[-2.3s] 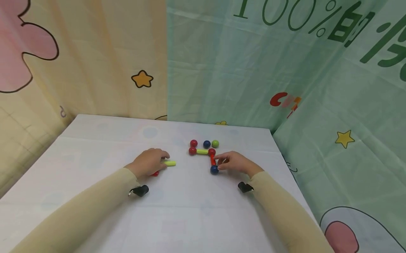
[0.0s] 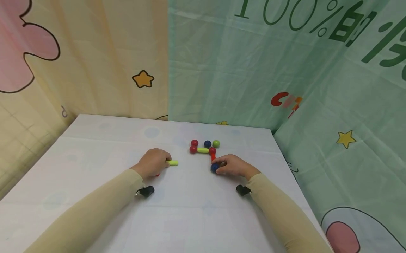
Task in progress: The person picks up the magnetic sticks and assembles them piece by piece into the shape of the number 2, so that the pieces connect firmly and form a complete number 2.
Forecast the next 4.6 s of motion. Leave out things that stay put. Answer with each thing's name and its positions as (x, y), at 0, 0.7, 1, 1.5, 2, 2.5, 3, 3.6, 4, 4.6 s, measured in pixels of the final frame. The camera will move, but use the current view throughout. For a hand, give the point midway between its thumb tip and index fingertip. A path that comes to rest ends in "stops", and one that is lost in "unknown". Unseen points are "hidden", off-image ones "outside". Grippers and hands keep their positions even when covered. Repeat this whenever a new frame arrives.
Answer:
yellow-green magnetic stick: (172, 163) (192, 165) (197, 166) (203, 166) stops
left hand: (167, 165) (189, 166) (194, 167) (200, 168) (201, 169) (201, 168) (201, 168) (200, 158) (191, 141) (195, 141)

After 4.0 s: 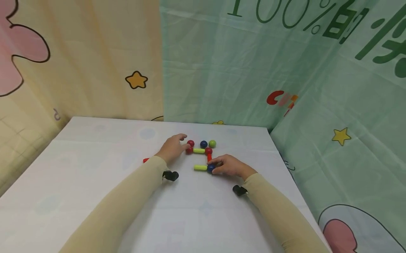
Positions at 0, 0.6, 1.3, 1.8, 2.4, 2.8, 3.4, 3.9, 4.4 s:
red magnetic ball: (190, 143) (191, 144) (189, 141) (187, 139) (179, 151) (183, 161) (184, 165) stops
left hand: (187, 141) (191, 142) (190, 143) (186, 139) (180, 152) (183, 162) (185, 167) stops

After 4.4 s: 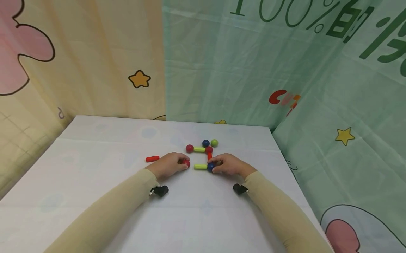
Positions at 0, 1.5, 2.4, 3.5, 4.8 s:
magnetic stick and ball assembly: (209, 151) (202, 150) (197, 145) (196, 142) (195, 142)
yellow-green magnetic stick: (200, 167) (194, 165) (189, 159) (188, 155) (188, 155)
red magnetic ball: (186, 164) (184, 163) (180, 158) (179, 154) (177, 155)
left hand: (187, 165) (185, 165) (180, 159) (179, 155) (150, 161)
right hand: (208, 168) (201, 166) (196, 160) (195, 156) (195, 156)

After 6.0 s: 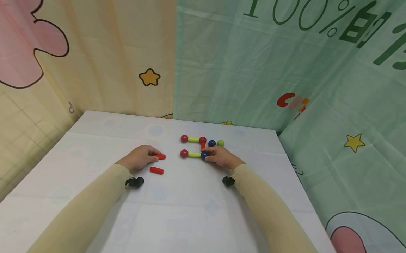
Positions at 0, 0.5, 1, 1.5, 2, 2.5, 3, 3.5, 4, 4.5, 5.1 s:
red magnetic stick: (159, 157) (162, 157) (172, 154) (175, 155) (178, 156) (180, 156) (180, 156) (180, 158) stops
left hand: (156, 158) (159, 159) (170, 157) (173, 155) (176, 156) (178, 158) stops

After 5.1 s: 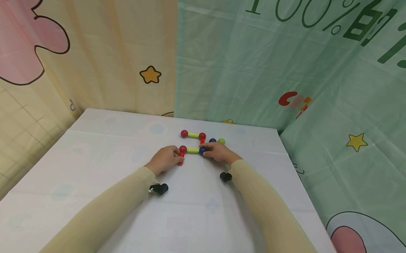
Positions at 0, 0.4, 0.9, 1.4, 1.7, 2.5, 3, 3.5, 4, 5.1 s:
blue magnetic ball: (213, 141) (213, 141) (213, 141) (213, 141) (213, 141) (213, 141) (213, 142) (212, 144) (213, 150) (197, 163)
left hand: (180, 159) (180, 158) (178, 156) (177, 150) (181, 148) stops
right hand: (199, 151) (199, 151) (199, 151) (200, 151) (200, 151) (209, 141) (211, 140) (210, 144) (211, 150) (194, 164)

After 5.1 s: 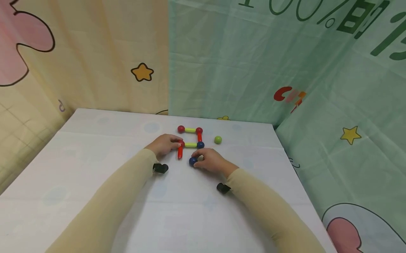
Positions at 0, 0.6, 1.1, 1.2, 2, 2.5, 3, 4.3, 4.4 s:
blue magnetic ball: (193, 162) (182, 162) stops
right hand: (191, 163) (180, 164) (179, 164) (179, 164) (185, 155) (198, 146) stops

